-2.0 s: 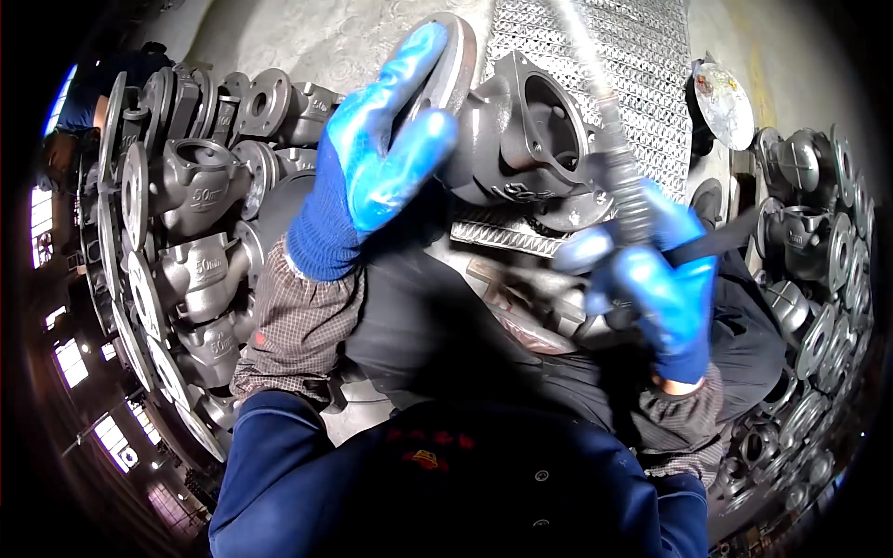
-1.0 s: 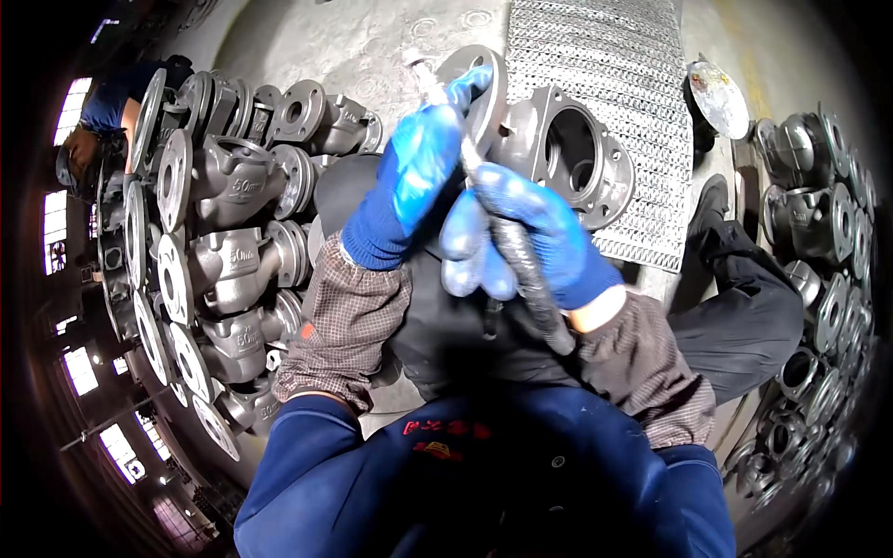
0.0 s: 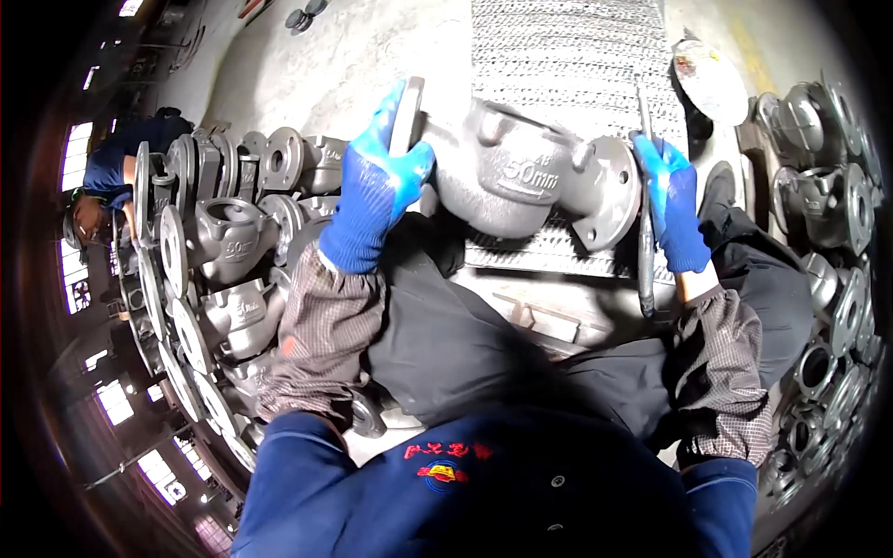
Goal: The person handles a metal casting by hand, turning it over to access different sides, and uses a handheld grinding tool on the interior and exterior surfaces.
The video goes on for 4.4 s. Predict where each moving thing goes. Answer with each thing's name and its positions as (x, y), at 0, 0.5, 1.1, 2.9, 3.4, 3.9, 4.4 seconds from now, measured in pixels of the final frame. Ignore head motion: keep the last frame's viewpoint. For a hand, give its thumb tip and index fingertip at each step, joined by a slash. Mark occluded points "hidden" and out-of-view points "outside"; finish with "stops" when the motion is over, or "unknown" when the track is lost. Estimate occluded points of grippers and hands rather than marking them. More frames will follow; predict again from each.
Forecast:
gray flanged valve casting: (513, 170) (469, 199) (469, 195) (471, 196) (479, 197) (481, 206) (497, 209)
handheld pneumatic grinder with hose: (646, 139) (561, 174) (540, 166) (541, 171) (563, 185) (566, 205) (570, 214)
thin flat metal tool: (648, 172) (579, 181) (563, 169) (563, 178) (585, 190) (580, 221) (580, 230)
left hand: (422, 143)/(396, 86) (382, 182)/(369, 123) (384, 183)/(373, 131) (385, 191)/(369, 134) (396, 197)/(382, 129) (415, 207)/(423, 135) (417, 216)/(427, 144)
right hand: (635, 140)/(629, 146) (588, 189)/(568, 163) (564, 180)/(545, 164) (573, 186)/(564, 185) (591, 198)/(579, 186) (606, 213)/(606, 200) (613, 225)/(612, 212)

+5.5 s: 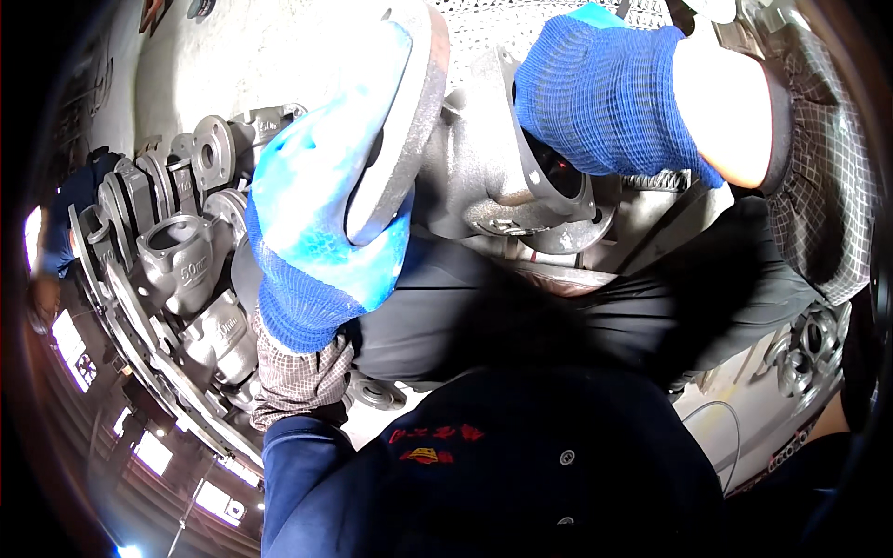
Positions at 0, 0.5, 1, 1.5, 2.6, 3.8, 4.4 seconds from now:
gray flanged valve casting: (486, 151) (487, 145) (500, 145) (459, 142) (512, 140) (552, 134) (585, 68)
handheld pneumatic grinder with hose: hidden (561, 129) (582, 122) (669, 114) (645, 104) (671, 117) (673, 81)
thin flat metal tool: hidden (572, 162) (600, 138) (658, 91) (638, 80) (667, 99) (702, 60)
left hand: (386, 173)/(386, 71) (378, 170)/(374, 64) (374, 170)/(358, 68) (332, 129)/(326, 69) (356, 127)/(332, 77) (369, 120)/(369, 57) (530, 84)/outside
right hand: (614, 113)/(610, 99) (624, 139)/(619, 122) (634, 126)/(629, 112) (664, 112)/(647, 111) (645, 141)/(643, 98) (660, 141)/(668, 114) (675, 70)/(665, 61)

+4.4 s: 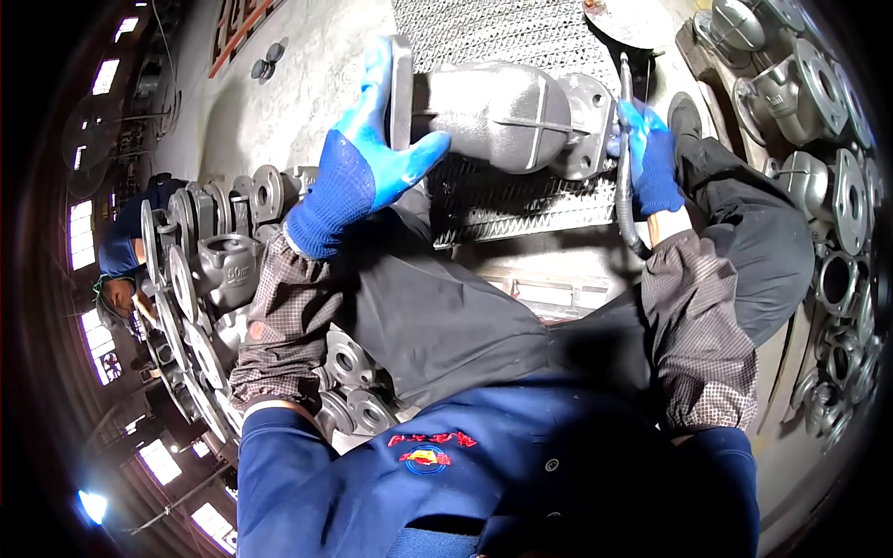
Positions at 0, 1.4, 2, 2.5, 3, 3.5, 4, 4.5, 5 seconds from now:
gray flanged valve casting: (500, 119) (411, 124) (410, 116) (464, 99) (481, 119) (481, 119) (525, 129) (528, 136) (489, 145)
handheld pneumatic grinder with hose: (625, 119) (566, 81) (580, 77) (621, 76) (533, 244) (567, 174) (563, 100) (557, 45) (557, 45)
thin flat metal tool: (647, 91) hidden hidden (667, 100) (603, 252) (609, 245) (621, 122) (614, 18) (560, 92)
left hand: (447, 136)/(387, 47) (339, 118)/(311, 99) (344, 109)/(317, 98) (518, 119)/(511, 67) (541, 267)/(590, 211) (564, 186)/(587, 144) (418, 111)/(442, 98) (421, 111)/(465, 98) (391, 117)/(437, 99)
right hand: (621, 107)/(618, 103) (543, 66)/(546, 67) (561, 73)/(565, 70) (656, 85)/(607, 74) (577, 301)/(539, 287) (621, 222)/(613, 195) (582, 57)/(602, 60) (568, 52)/(547, 37) (567, 88)/(542, 50)

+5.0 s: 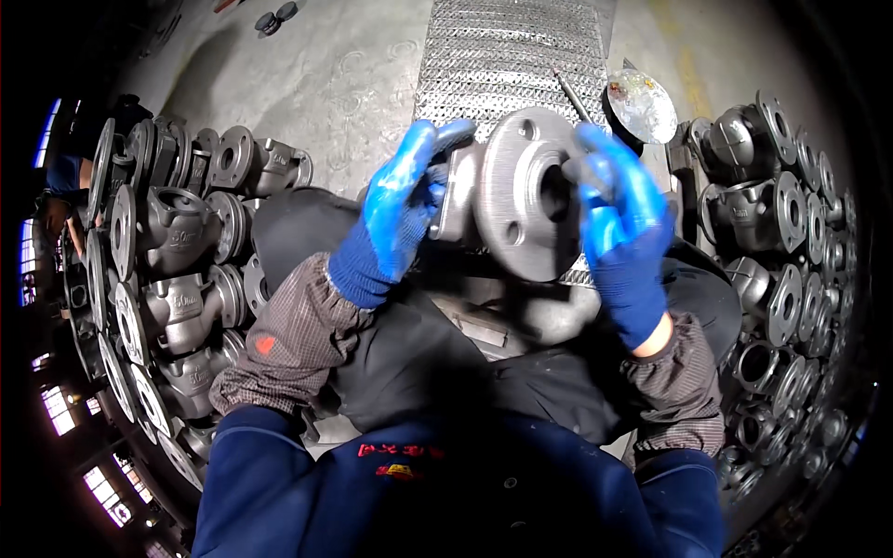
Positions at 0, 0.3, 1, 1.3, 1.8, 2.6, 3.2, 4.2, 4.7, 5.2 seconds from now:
gray flanged valve casting: (502, 193) (480, 200) (485, 215) (484, 198) (427, 216) (417, 177) (435, 173) (437, 151) (411, 166) (405, 164)
handheld pneumatic grinder with hose: (575, 102) (575, 102) (575, 102) (575, 102) (575, 102) (570, 106) (493, 105) (381, 149) (448, 133) (431, 123)
thin flat metal tool: (593, 174) (613, 175) (614, 189) (616, 180) (538, 264) (602, 96) (582, 152) (516, 155) (491, 157) (476, 156)
left hand: (428, 135)/(472, 133) (529, 187)/(544, 172) (390, 167)/(413, 175) (377, 152)/(393, 158) (335, 190)/(338, 161) (367, 176)/(341, 114) (432, 138)/(401, 79) (373, 128)/(371, 82) (344, 137)/(331, 95) (337, 138)/(337, 115)
right hand: (600, 173)/(594, 134) (595, 196)/(596, 184) (593, 200)/(589, 186) (573, 201)/(573, 179) (520, 206)/(520, 189) (583, 107)/(595, 113) (533, 162)/(526, 143) (443, 177)/(406, 214) (500, 167)/(474, 146) (489, 153)/(465, 142)

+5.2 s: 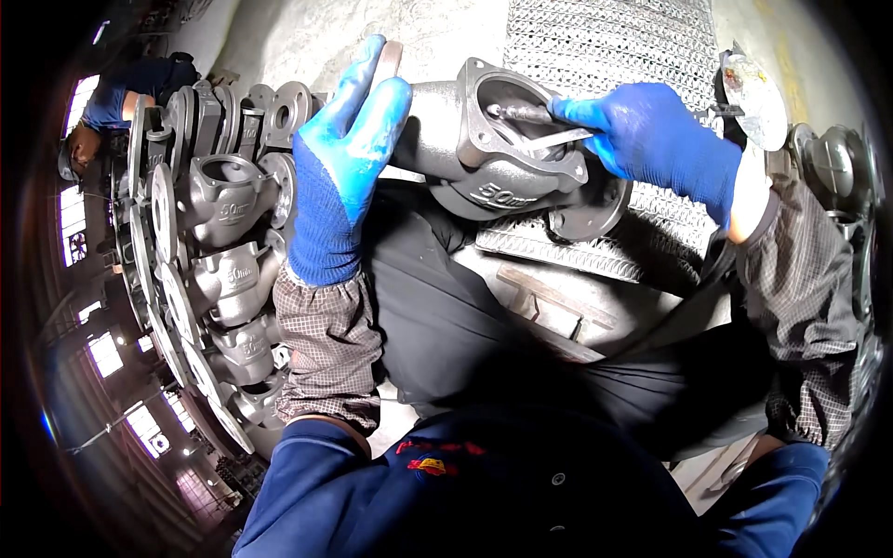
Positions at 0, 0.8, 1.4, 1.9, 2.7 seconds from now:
left hand: (408, 106)/(407, 78) (408, 101)/(394, 63) (406, 94)/(379, 53) (409, 98)/(392, 59) (408, 95)/(394, 59)

